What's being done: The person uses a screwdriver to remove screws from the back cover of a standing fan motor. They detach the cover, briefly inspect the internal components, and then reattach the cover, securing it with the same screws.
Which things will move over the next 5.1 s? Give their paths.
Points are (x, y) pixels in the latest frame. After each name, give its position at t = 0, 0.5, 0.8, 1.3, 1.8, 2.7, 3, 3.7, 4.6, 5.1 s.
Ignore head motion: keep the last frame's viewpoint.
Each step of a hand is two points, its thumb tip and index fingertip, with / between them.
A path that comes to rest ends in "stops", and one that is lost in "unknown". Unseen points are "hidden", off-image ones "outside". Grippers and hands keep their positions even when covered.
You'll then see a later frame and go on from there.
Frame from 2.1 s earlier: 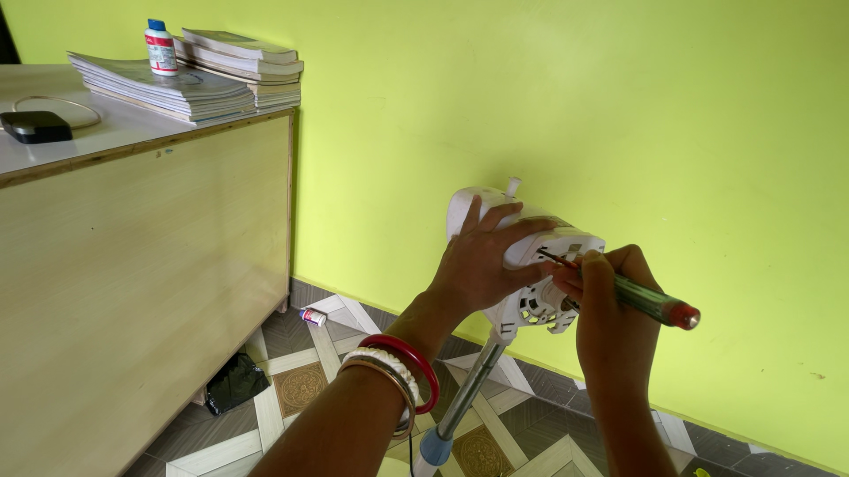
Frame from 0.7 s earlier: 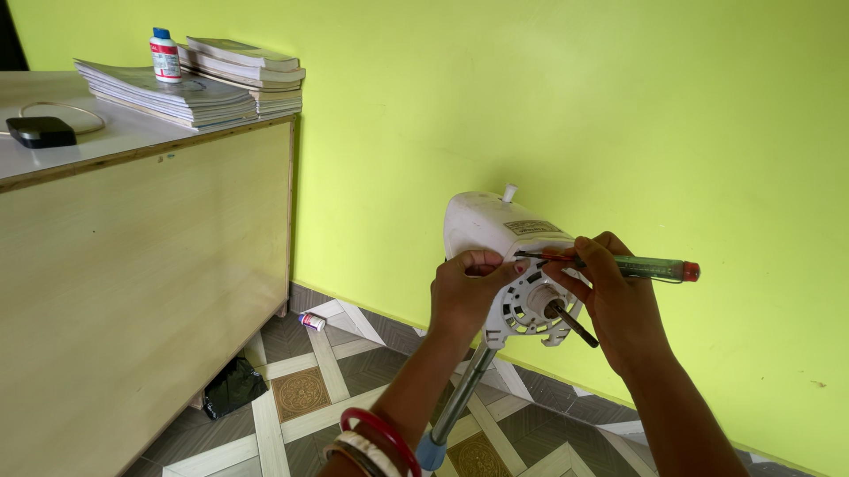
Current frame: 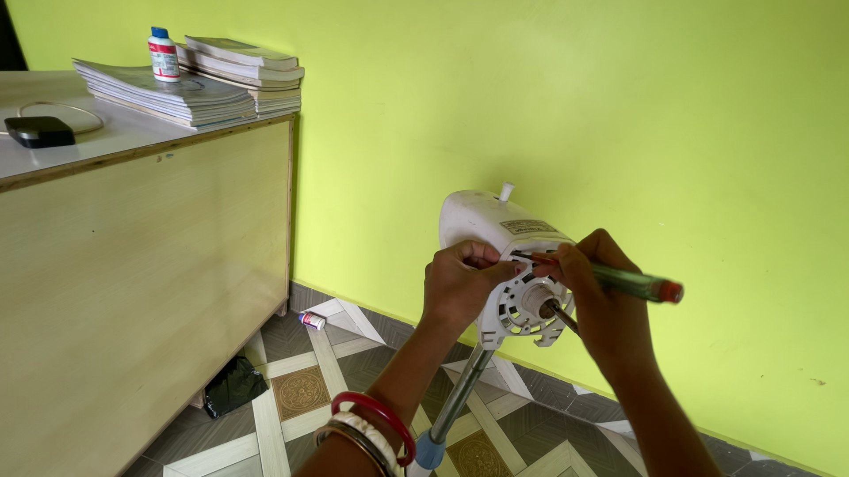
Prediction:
green screwdriver with red cap: (600, 274) (585, 289) (688, 278) (542, 239) (550, 257) (624, 266) (638, 262) (747, 372) (793, 386) outside
white slotted plastic motor cover: (528, 301) (528, 301) (532, 297) (534, 303) (531, 296) (575, 320) (597, 322) (709, 450) (756, 387) outside
left hand: (519, 268)/(502, 267) (523, 263)/(501, 268) (523, 264)/(502, 267) (522, 269)/(500, 266) (526, 280)/(507, 271) (534, 274)/(528, 257) (528, 275)/(515, 256) (629, 387)/(612, 362) (556, 287)/(550, 264) (642, 292)/(626, 273)
right hand: (570, 247)/(568, 269) (557, 272)/(558, 279) (618, 259)/(600, 261) (510, 262)/(527, 234) (523, 276)/(537, 249) (595, 261)/(618, 263) (600, 260)/(630, 254) (693, 355)/(723, 356) (745, 344)/(690, 337) (826, 432)/(832, 408)

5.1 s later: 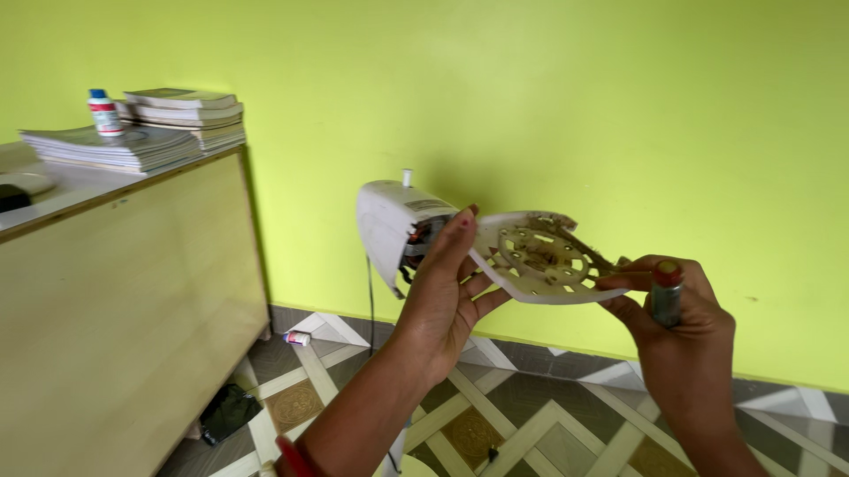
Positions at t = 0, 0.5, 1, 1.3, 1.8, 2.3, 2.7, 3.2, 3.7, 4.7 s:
green screwdriver with red cap: (666, 303) outside outside outside outside outside outside (611, 428) (565, 308) (487, 273)
white slotted plastic motor cover: (544, 258) outside outside outside outside outside hidden hidden hidden hidden
white standing fan with motor head: (405, 233) (405, 233) (405, 233) (405, 233) (405, 233) (405, 233) (405, 233) (405, 233) (432, 234) (436, 241)
left hand: (460, 225)/(470, 218) (690, 444)/(680, 405) outside outside outside outside outside/(676, 463) (446, 328)/(453, 313) (441, 262)/(423, 207) (443, 240)/(436, 215)
right hand: (608, 298)/(606, 279) outside outside outside outside outside outside (578, 410)/(580, 406) (537, 291)/(540, 311) (463, 267)/(488, 292)

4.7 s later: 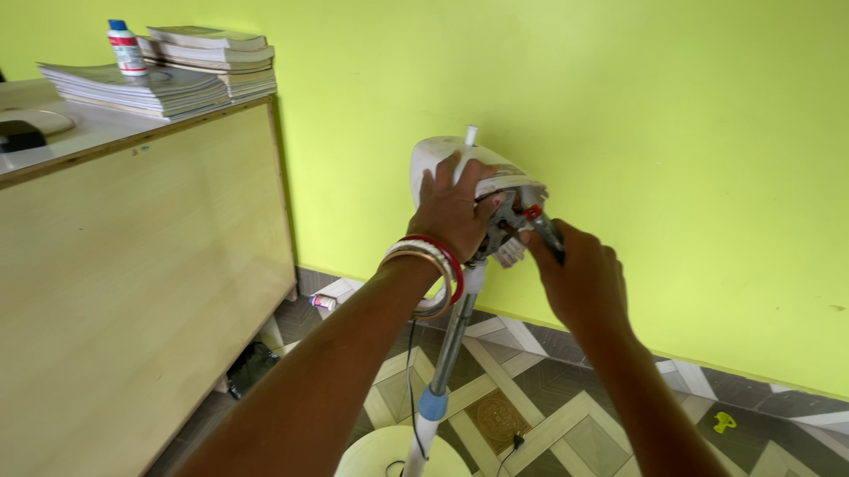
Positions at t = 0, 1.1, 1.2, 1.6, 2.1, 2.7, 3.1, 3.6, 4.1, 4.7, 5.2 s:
green screwdriver with red cap: (550, 238) (543, 231) (544, 230) (541, 226) (542, 210) (538, 221) (530, 223) (524, 221) stops
white standing fan with motor head: (484, 201) (494, 201) (495, 200) (496, 203) (502, 199) (506, 204) (499, 202) stops
left hand: (500, 198)/(492, 169) (486, 193)/(492, 166) (488, 192)/(492, 166) (487, 187)/(490, 166) (492, 178)/(494, 160) (498, 186)/(500, 165) (488, 188)/(496, 166) stops
right hand: (524, 229)/(548, 260) (516, 226)/(532, 250) (517, 229)/(534, 253) (516, 223)/(529, 230) (518, 211)/(523, 220) (512, 221)/(523, 224) (506, 220)/(516, 217) (506, 220)/(511, 222) stops

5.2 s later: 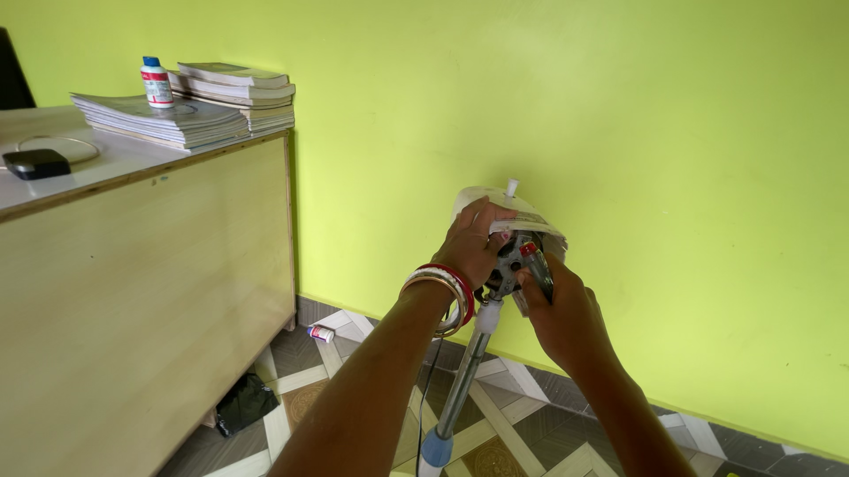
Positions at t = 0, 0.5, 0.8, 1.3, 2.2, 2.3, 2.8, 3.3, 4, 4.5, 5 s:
green screwdriver with red cap: (540, 272) (542, 271) (543, 272) (540, 271) (547, 291) (580, 296) (585, 291) (580, 276) (583, 287) (606, 308) (594, 432)
left hand: (503, 234)/(513, 213) (502, 236)/(512, 214) (504, 235)/(512, 213) (500, 235)/(509, 214) (501, 239)/(511, 216) (497, 236)/(507, 215) (497, 216)/(478, 204) (476, 206)/(449, 213) (478, 199)/(454, 211) (457, 209)/(450, 212) (496, 371)/(469, 342)
right hand: (524, 273)/(526, 277) (523, 277)/(526, 280) (524, 276)/(524, 280) (519, 277)/(520, 280) (522, 285)/(530, 290) (546, 274)/(551, 282) (556, 279)/(564, 304) (558, 262)/(565, 280) (560, 270)/(568, 304) (585, 283)/(569, 288) (628, 393)/(591, 395)

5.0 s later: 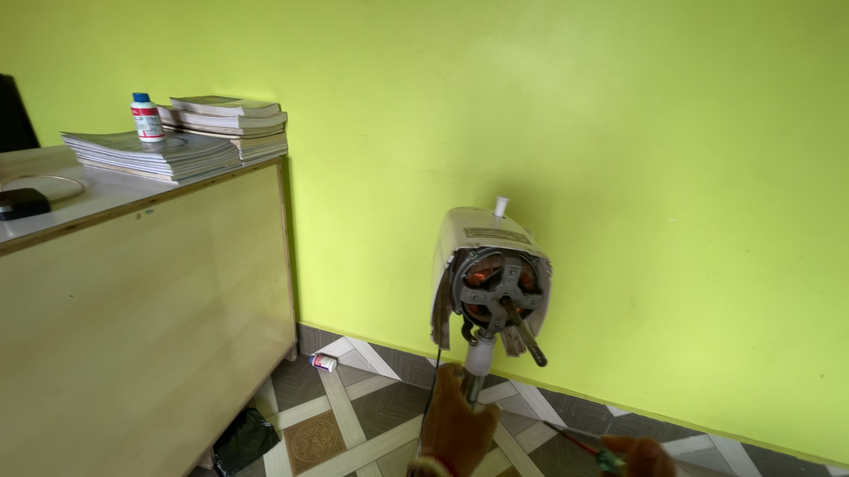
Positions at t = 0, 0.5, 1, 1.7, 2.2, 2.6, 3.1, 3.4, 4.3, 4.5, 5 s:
green screwdriver with red cap: (605, 460) (619, 461) (635, 462) (622, 401) (607, 403) (599, 396) (586, 387) (598, 399) (585, 340) (567, 327) (535, 304)
white standing fan with motor head: (494, 278) (475, 287) (492, 295) (490, 293) (488, 290) (489, 290) (494, 284) stops
left hand: (491, 401)/(462, 369) (490, 390)/(478, 409) (491, 405)/(477, 417) (491, 412)/(479, 423) (493, 406)/(480, 416) (494, 406)/(483, 415) stops
right hand: (638, 415)/(598, 418) (603, 443)/(577, 448) (641, 431)/(624, 433) (634, 389)/(682, 394) (662, 383)/(631, 347) (614, 413)/(659, 432) (579, 391)/(618, 393) (622, 412)/(661, 418) (604, 360)/(632, 357) (585, 352)/(619, 342) (537, 321)/(568, 315)

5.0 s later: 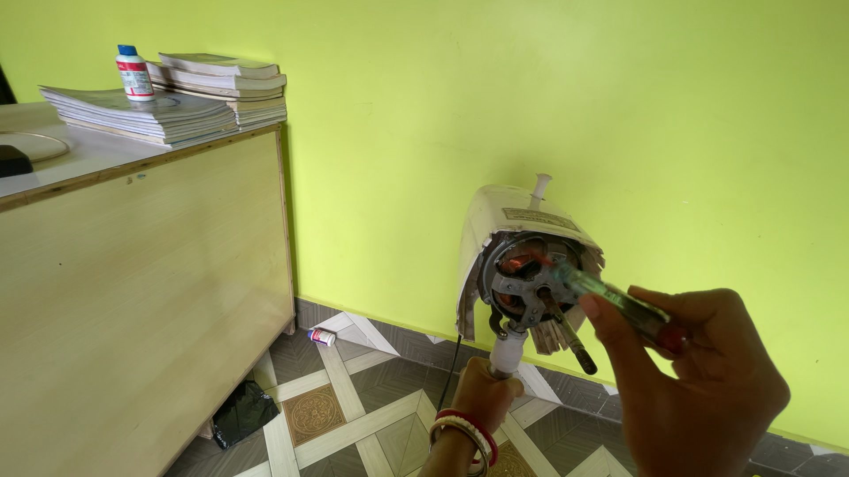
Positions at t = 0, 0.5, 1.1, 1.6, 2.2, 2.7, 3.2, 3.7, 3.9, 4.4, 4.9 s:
green screwdriver with red cap: (592, 288) (584, 298) (586, 297) (623, 328) (682, 380) (789, 442) outside outside outside (724, 385) (746, 391)
white standing fan with motor head: (529, 266) (533, 267) (530, 267) (530, 264) (540, 272) (525, 258) (539, 267) (560, 293) (562, 291) (578, 312) (629, 377)
left hand: (518, 389)/(510, 397) (521, 391)/(511, 398) (517, 390)/(507, 398) (520, 384)/(511, 392) (411, 305)/(395, 307) (564, 295)/(557, 222) (562, 331)/(508, 217) (558, 372)/(513, 250) (558, 378)/(508, 248) (563, 396)/(476, 273) outside/(487, 326)
right hand: (594, 307)/(631, 302) (599, 312)/(630, 306) (591, 289)/(624, 304) (639, 324)/(679, 338) (715, 381)/(763, 402) outside outside outside outside (738, 421)/(782, 427) (801, 429)/(828, 434)

